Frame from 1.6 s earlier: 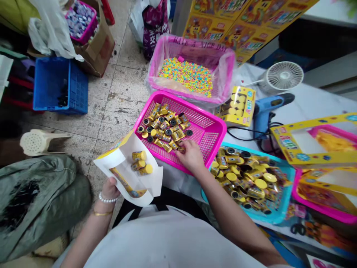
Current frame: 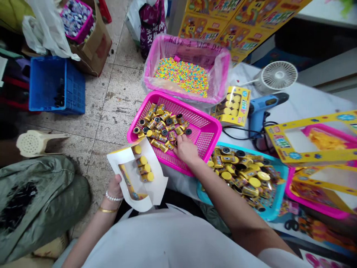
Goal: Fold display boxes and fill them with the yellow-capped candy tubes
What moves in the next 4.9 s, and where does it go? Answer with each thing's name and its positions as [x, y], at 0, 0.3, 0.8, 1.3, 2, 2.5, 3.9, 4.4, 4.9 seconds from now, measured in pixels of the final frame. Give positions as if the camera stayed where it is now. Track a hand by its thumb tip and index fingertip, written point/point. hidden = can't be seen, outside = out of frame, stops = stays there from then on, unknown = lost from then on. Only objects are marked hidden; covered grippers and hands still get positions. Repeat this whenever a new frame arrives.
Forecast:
yellow display box with white flaps: [137, 173] [132, 170] [135, 177] [122, 167] [125, 165] [130, 174] [130, 177] [126, 178] [126, 175]
yellow-capped candy tube: hidden [184, 141] [136, 147] hidden hidden hidden hidden hidden hidden
yellow-capped candy tube: hidden hidden hidden [171, 136] [151, 171] hidden hidden hidden hidden
yellow-capped candy tube: hidden hidden hidden hidden hidden hidden [166, 139] [132, 169] hidden
left hand: [117, 174]/[134, 164] [111, 171]/[127, 163] [115, 172]/[130, 159] [99, 182]/[107, 167] [119, 194]/[116, 168] [123, 201]/[125, 178] [114, 194]/[120, 175] [113, 197]/[123, 175] [109, 193]/[118, 173]
right hand: [175, 147]/[175, 141] [178, 142]/[178, 138] [133, 152]/[128, 148] [170, 143]/[166, 140] [153, 175]/[152, 170] [151, 174]/[154, 176] [164, 144]/[160, 135] [134, 179]/[129, 175] [180, 152]/[178, 149]

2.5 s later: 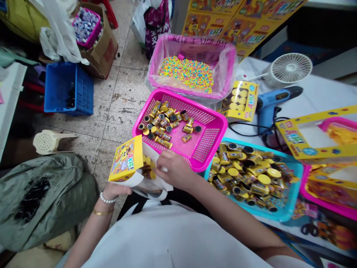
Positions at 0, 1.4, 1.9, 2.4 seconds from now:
yellow-capped candy tube: hidden [171, 134] [137, 160] hidden
left hand: [129, 192]/[131, 170] [121, 184]/[126, 168] [120, 186]/[129, 168] [116, 183]/[124, 166]
right hand: [156, 166]/[159, 169] [169, 139]/[165, 130] [139, 170]/[135, 166] [185, 148]/[183, 145]

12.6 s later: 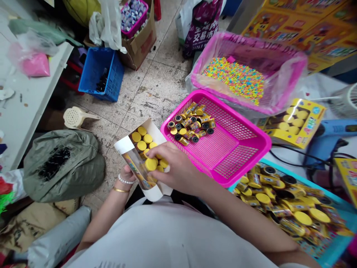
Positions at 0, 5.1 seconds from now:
right hand: [153, 171]/[149, 163] [191, 136]/[187, 133]

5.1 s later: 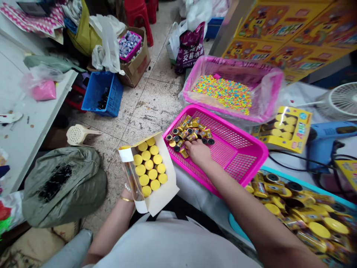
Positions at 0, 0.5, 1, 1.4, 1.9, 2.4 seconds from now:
yellow display box with white flaps: hidden hidden [159, 179] [160, 180] [160, 186] [160, 181]
yellow-capped candy tube: [189, 141] [155, 148] hidden hidden hidden hidden
yellow-capped candy tube: hidden [197, 153] [197, 153] [198, 157] [180, 189] [174, 183]
right hand: [190, 147]/[186, 145] [151, 153]/[156, 149] [198, 151]/[193, 150] [193, 159]/[195, 152] [179, 190]/[179, 183] [186, 153]/[187, 149]

